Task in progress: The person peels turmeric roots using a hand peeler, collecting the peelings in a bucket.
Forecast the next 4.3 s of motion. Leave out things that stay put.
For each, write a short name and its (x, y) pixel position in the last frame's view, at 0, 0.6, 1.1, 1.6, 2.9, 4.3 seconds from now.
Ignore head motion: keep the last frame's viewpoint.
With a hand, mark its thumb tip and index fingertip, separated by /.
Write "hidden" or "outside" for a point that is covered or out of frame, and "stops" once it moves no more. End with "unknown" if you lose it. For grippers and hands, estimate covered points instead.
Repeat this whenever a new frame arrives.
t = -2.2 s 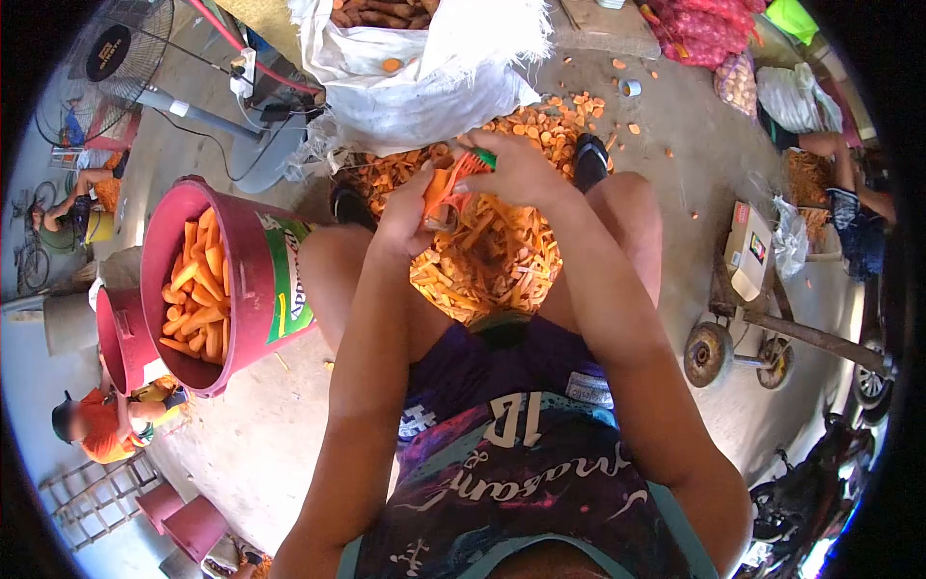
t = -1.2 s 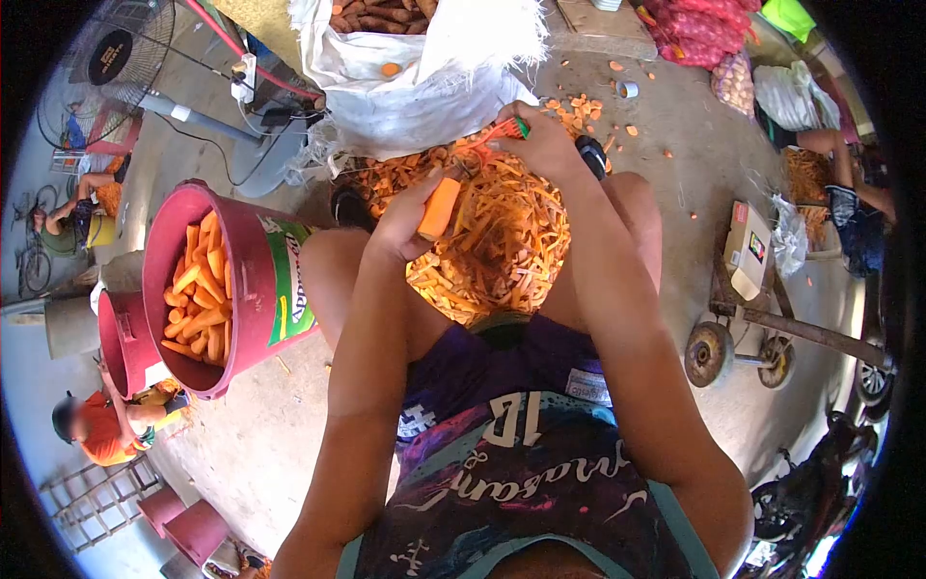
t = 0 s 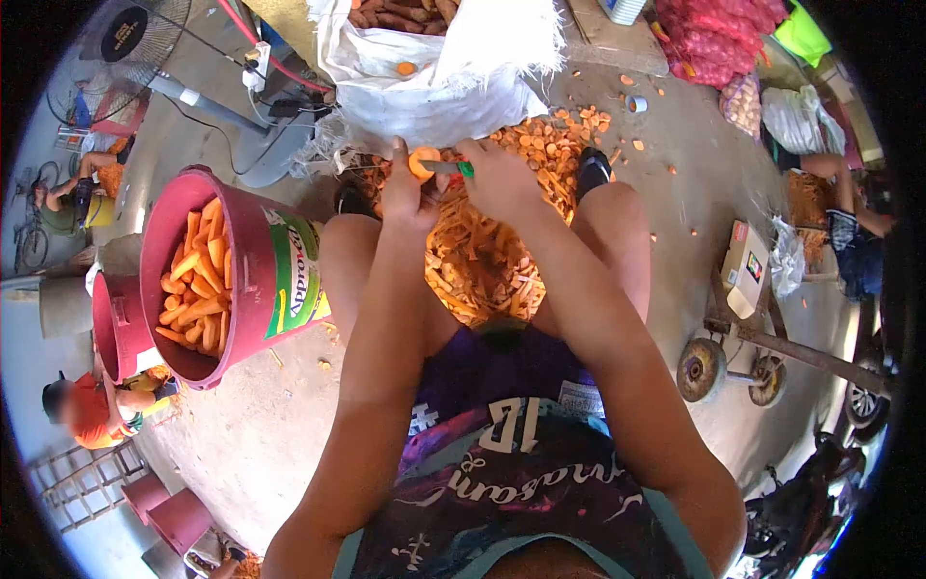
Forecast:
long thick carrot: hidden hidden hidden hidden (460, 10) (449, 111)
orange hand peeler: (495, 161) (485, 167) (508, 105) (505, 87) (528, 87) (522, 168)
green-handled knife: (460, 169) (498, 134) (529, 84) (515, 75) (551, 73) (536, 131)
left hand: (391, 140)/(421, 146) (411, 137)/(426, 142) (188, 152)/(182, 134) outside/(443, 8) (470, 21)/(453, 17) (457, 94)/(454, 99)
right hand: (468, 173)/(466, 151) (503, 150)/(504, 146) (530, 86)/(529, 84) (521, 76)/(518, 73) (545, 79)/(544, 71) (536, 152)/(535, 143)

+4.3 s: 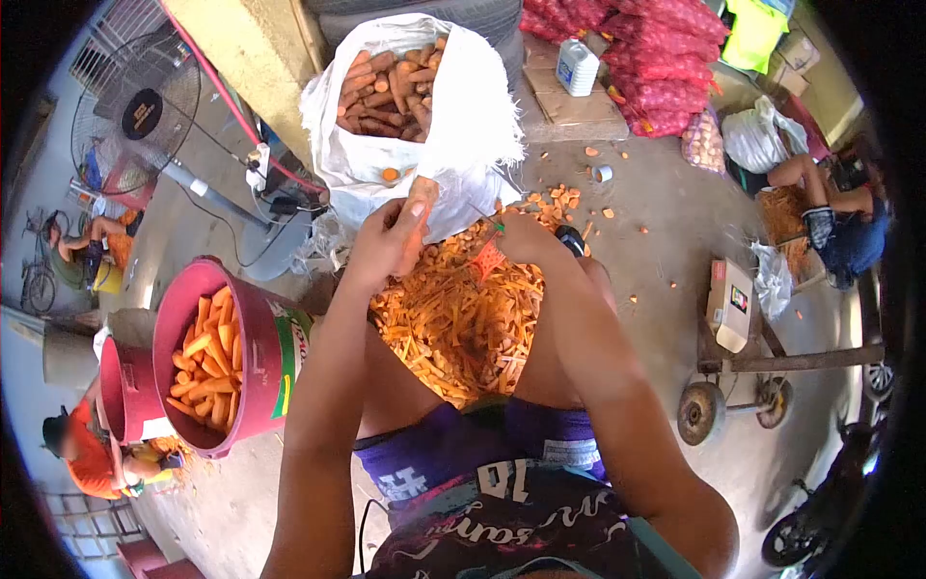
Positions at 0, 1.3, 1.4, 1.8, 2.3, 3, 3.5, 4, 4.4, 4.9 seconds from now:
long thick carrot: (415, 220) (436, 256) (431, 257) (439, 258) (439, 259) (406, 258) (419, 262) (422, 294) (406, 277) (416, 292)
orange hand peeler: (486, 259) hidden hidden hidden hidden (467, 234) (437, 264) (464, 230) (434, 265) (469, 222)
green-handled knife: (495, 224) (484, 229) (483, 229) hidden hidden (498, 213) (466, 237) (490, 215) (462, 243) (496, 207)
left hand: (419, 206)/(419, 208) (447, 279)/(431, 250) (441, 277)/(425, 251) (442, 274)/(430, 250) (434, 273)/(424, 250) (396, 243)/(407, 230) (413, 247)/(420, 232) (420, 268)/(434, 252) (397, 261)/(412, 254) (407, 269)/(425, 265)
right hand: (496, 244)/(496, 235) (505, 243)/(506, 241) (494, 244)/(495, 241) (497, 247)/(501, 248) (490, 249)/(493, 243) (469, 237)/(476, 218) (440, 266)/(443, 241) (460, 232)/(473, 212) (438, 267)/(443, 243) (465, 226)/(482, 208)

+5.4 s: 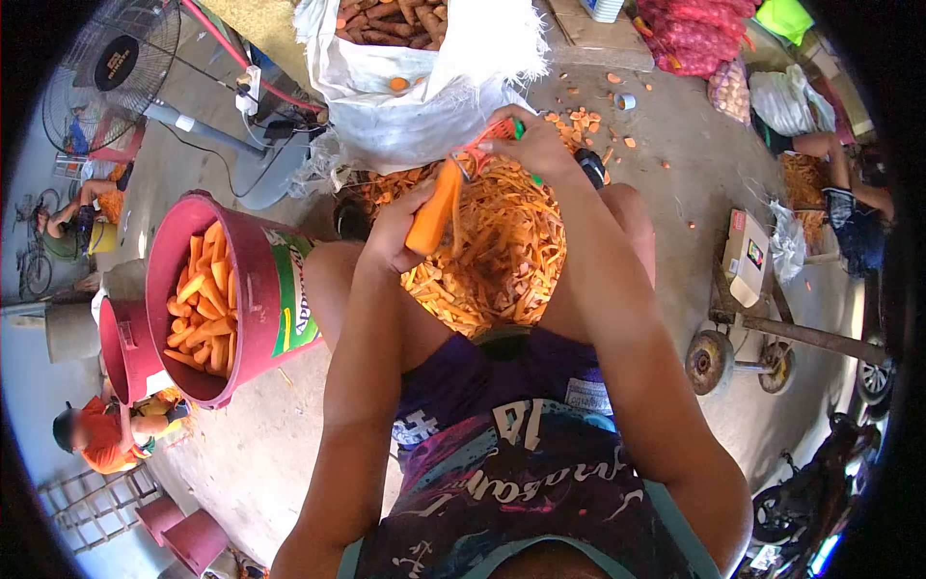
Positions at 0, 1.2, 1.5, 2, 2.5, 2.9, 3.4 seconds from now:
long thick carrot: (434, 208) (429, 216) (419, 211) (428, 221) (424, 217) (415, 207) (416, 214)
orange hand peeler: (483, 145) (470, 159) (470, 156) (485, 141) (458, 166) (441, 204) (453, 181)
green-handled knife: (518, 129) (505, 141) (507, 141) (518, 130) (495, 148) (470, 179) (485, 162)
left hand: (428, 178)/(449, 175) (427, 179)/(448, 181) (413, 184)/(429, 184) (421, 188)/(444, 190) (414, 183)/(439, 183) (402, 181)/(423, 181) (407, 184)/(429, 187)
right hand: (480, 151)/(491, 131) (473, 165)/(478, 145) (469, 163)/(479, 139) (478, 150)/(492, 128) (459, 178)/(464, 149) (448, 204)/(449, 176) (454, 189)/(459, 163)

